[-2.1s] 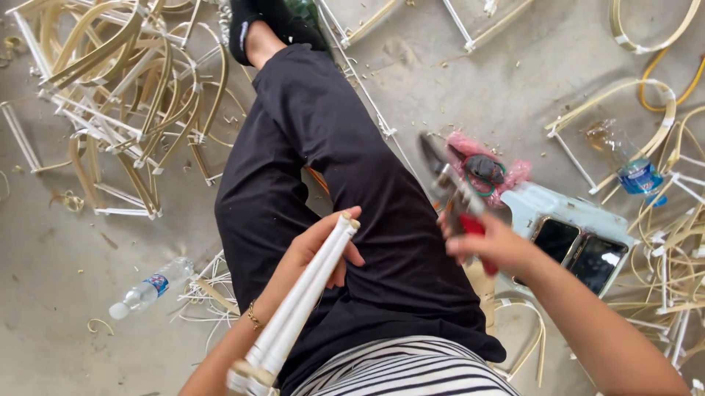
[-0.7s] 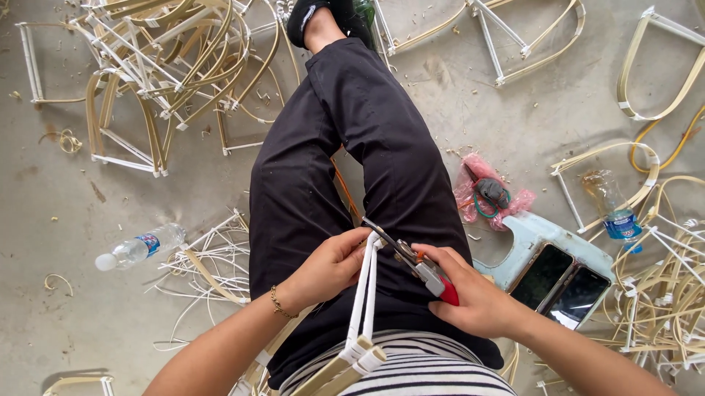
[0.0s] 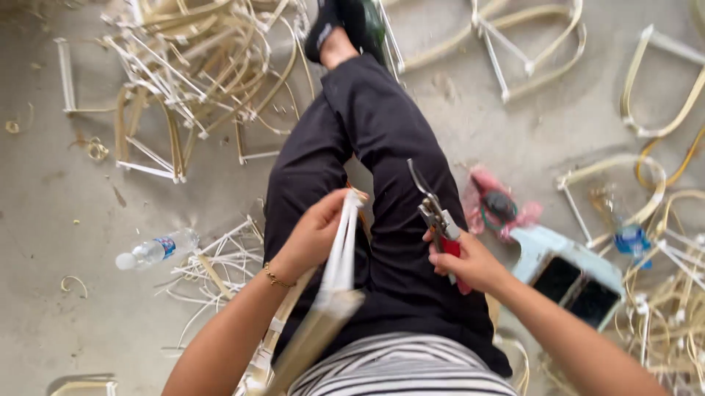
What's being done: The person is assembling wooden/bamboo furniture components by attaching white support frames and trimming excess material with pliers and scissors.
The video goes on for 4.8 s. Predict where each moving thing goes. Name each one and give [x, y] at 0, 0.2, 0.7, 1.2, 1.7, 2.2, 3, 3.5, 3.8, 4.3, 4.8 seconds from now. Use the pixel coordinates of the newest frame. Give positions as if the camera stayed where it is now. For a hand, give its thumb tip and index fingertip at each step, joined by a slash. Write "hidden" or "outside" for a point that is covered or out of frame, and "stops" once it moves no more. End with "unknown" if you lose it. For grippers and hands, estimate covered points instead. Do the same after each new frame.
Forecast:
red-handled pruning shears: [438, 223] [446, 202] [426, 185] [534, 152] hidden hidden hidden hidden hidden hidden hidden
U-shaped bamboo frame with white crossbars: [328, 291] [340, 241] [354, 298] [309, 210] [361, 223] [363, 230] [388, 205] [391, 211] [390, 211] [425, 230] [304, 122]
grey and red sanding pad: [499, 205] [499, 205] [499, 205] [499, 205] [499, 205] [506, 191] [350, 251] [421, 177] [421, 188] [379, 247] [398, 277]
left hand: [352, 206]/[364, 192] [300, 167]/[296, 140] [384, 252]/[385, 246] [346, 181]/[362, 184] [351, 169]/[360, 176] [311, 263]/[282, 225] [353, 274]/[364, 245] [369, 281]/[381, 258] [369, 270]/[382, 263] [375, 267]/[386, 262] [313, 202]/[303, 193]
right hand: [429, 253]/[427, 240] [420, 258]/[404, 224] [404, 234]/[397, 208] [506, 179]/[508, 171] [446, 217]/[446, 212] [502, 203]/[514, 187] [360, 245]/[369, 190] [403, 169]/[400, 169] [415, 159]/[413, 162] [378, 237]/[381, 208] [397, 271]/[385, 223]

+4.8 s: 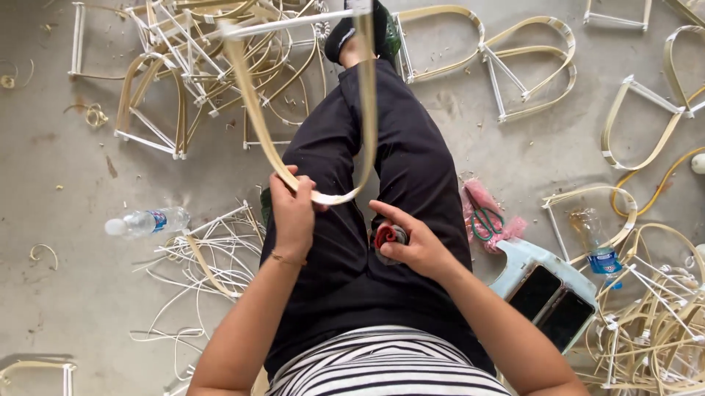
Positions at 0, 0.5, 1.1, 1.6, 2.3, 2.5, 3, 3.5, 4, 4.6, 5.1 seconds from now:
U-shaped bamboo frame with white crossbars: [308, 99] [471, 204] [464, 225] [456, 219] [384, 177] [391, 174] [385, 180] [403, 192] [373, 179] [382, 269] [63, 39]
grey and red sanding pad: [390, 240] [401, 208] [385, 205] [382, 211] [397, 190] [382, 188] [443, 130] [425, 135] [405, 196] [409, 209] [487, 214]
left hand: [306, 178]/[297, 168] [356, 228]/[370, 220] [373, 237]/[387, 214] [374, 236]/[385, 213] [373, 239]/[374, 235] [371, 229]/[381, 211] [371, 232]/[382, 218] [368, 244]/[382, 225] [353, 229]/[371, 228] [340, 257]/[357, 236] [41, 51]/[88, 70]
right hand: [380, 251]/[373, 206] [399, 201]/[390, 204] [380, 207]/[381, 200] [377, 203]/[380, 200] [382, 189]/[384, 169] [369, 200]/[373, 192] [412, 128]/[417, 128] [415, 125]/[433, 113] [393, 187]/[394, 182] [395, 204]/[397, 189] [481, 205]/[485, 193]

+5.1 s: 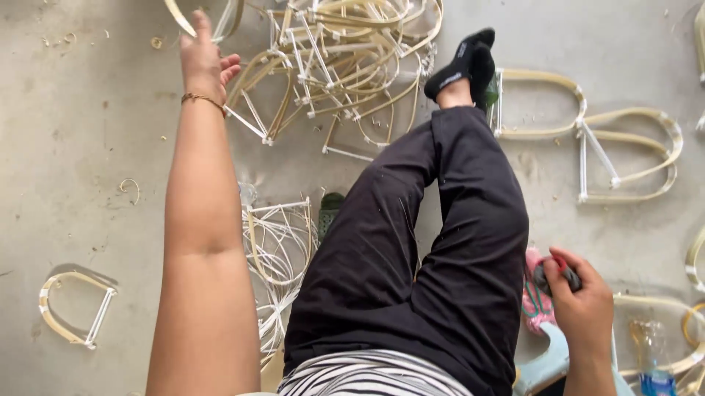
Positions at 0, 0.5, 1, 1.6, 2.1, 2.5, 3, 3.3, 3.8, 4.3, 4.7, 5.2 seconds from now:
U-shaped bamboo frame with white crossbars: [206, 13] outside outside outside outside outside hidden hidden hidden hidden hidden hidden
grey and red sanding pad: [556, 274] [543, 263] [522, 255] [518, 262] [514, 268] [511, 273] [511, 273] [511, 273] hidden hidden hidden [518, 265]
U-shaped bamboo frame with white crossbars: [538, 105] [538, 105] [538, 105] [538, 105] [595, 60] [638, 161] [607, 204] [636, 223] [533, 317] [572, 286] [486, 249] [425, 143]
splayed bamboo frame with white crossbars: [628, 156] [628, 156] [628, 156] [628, 156] [628, 156] [601, 143] [549, 182] stops
left hand: [198, 19]/[224, 43] [401, 184]/[392, 150] [382, 173]/[385, 145] [382, 178]/[386, 150] [376, 174]/[376, 150] [386, 175]/[386, 151] [384, 192]/[382, 165] [405, 206]/[413, 195] [429, 187]/[448, 163] [441, 275]/[457, 243] [437, 244]/[448, 238] [424, 211]/[439, 204]
right hand: [549, 263]/[555, 253] [538, 261]/[543, 251] [521, 258]/[533, 249] [482, 147]/[495, 127] [564, 82]/[567, 83] [612, 190]/[595, 190] [610, 268]/[606, 260] [671, 365]/[658, 328] outside [551, 268]/[549, 251] [517, 220]/[514, 204] [521, 266]/[525, 266]

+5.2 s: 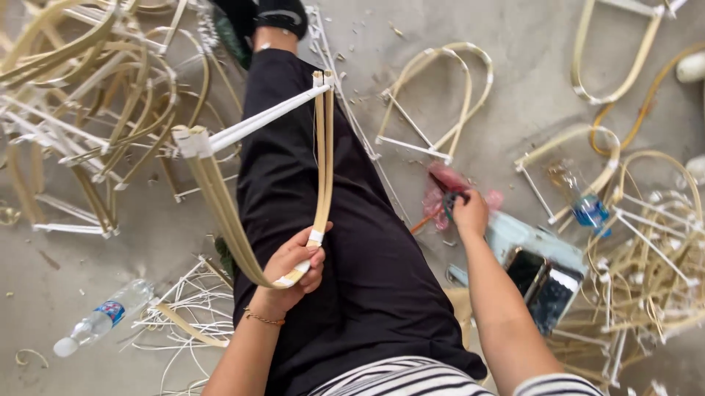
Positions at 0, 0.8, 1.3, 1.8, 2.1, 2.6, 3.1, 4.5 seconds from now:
grey and red sanding pad: [455, 200] [328, 229] [374, 155] [361, 243] [358, 251] [374, 164] [336, 223] [333, 228]
U-shaped bamboo frame with white crossbars: [270, 176] [358, 191] [369, 203] [357, 144] [376, 189] [380, 198] [372, 187] [362, 203]
left hand: [314, 249]/[328, 226] [326, 260]/[339, 240] [329, 269]/[342, 245] [296, 264]/[285, 233] [318, 259]/[345, 245] [327, 263]/[340, 231] [326, 264]/[341, 231] [330, 253]/[343, 226]
right hand: [459, 195]/[464, 193] [332, 203]/[341, 189] [354, 169]/[363, 160] [357, 228]/[351, 222] [350, 228]/[348, 231] [367, 143]/[380, 136] [339, 204]/[343, 176] [333, 214]/[342, 216]

